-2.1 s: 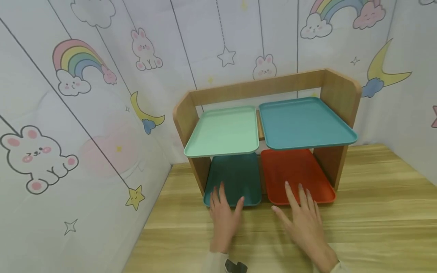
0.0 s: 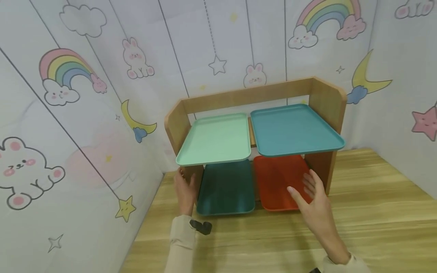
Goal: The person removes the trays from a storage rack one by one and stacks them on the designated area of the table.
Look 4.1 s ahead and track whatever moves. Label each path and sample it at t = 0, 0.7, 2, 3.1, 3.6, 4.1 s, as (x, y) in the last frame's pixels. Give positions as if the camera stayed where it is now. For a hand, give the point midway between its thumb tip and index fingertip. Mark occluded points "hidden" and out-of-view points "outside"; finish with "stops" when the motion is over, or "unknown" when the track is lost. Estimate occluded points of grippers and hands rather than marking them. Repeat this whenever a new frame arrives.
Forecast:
right hand: (295, 177) (321, 162) (328, 141) (332, 141) (333, 146) (338, 150)

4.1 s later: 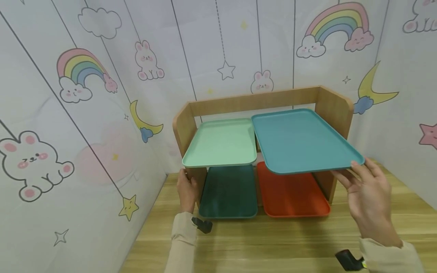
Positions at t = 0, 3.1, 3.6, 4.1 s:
teal blue tray: (303, 140) hidden hidden (282, 220)

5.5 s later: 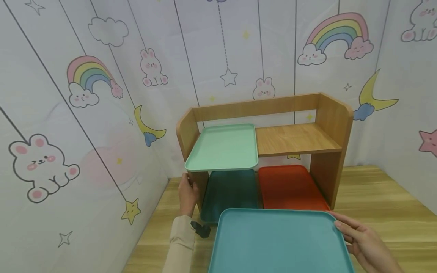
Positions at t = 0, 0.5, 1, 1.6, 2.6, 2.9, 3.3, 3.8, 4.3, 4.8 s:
teal blue tray: (281, 247) (275, 254) (271, 258) (269, 260) (266, 261) stops
right hand: (328, 217) (317, 223) (309, 228) (305, 231) (303, 236) stops

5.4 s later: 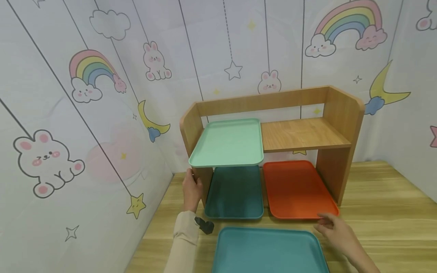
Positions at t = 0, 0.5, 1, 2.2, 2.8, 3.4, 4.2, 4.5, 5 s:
right hand: (309, 217) (301, 199) (291, 185) (262, 161) (256, 156) (254, 154) (258, 156) (263, 158) (270, 160)

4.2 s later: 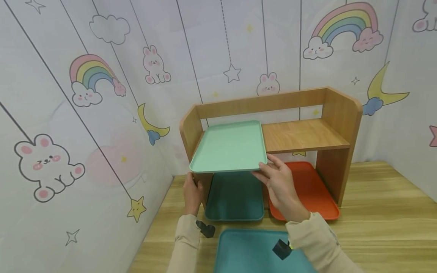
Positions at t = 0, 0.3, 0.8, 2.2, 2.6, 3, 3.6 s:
mint green tray: (231, 146) (233, 148) (235, 149) (247, 148) (250, 151) (253, 155) (255, 162)
right hand: (257, 157) (263, 159) (270, 161) (292, 160) (297, 162) (304, 163) (310, 166)

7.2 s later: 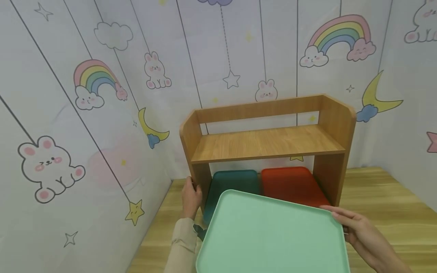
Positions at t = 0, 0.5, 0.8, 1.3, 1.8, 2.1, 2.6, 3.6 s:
mint green tray: (274, 241) (276, 246) (276, 249) (275, 253) (273, 257) (272, 259) stops

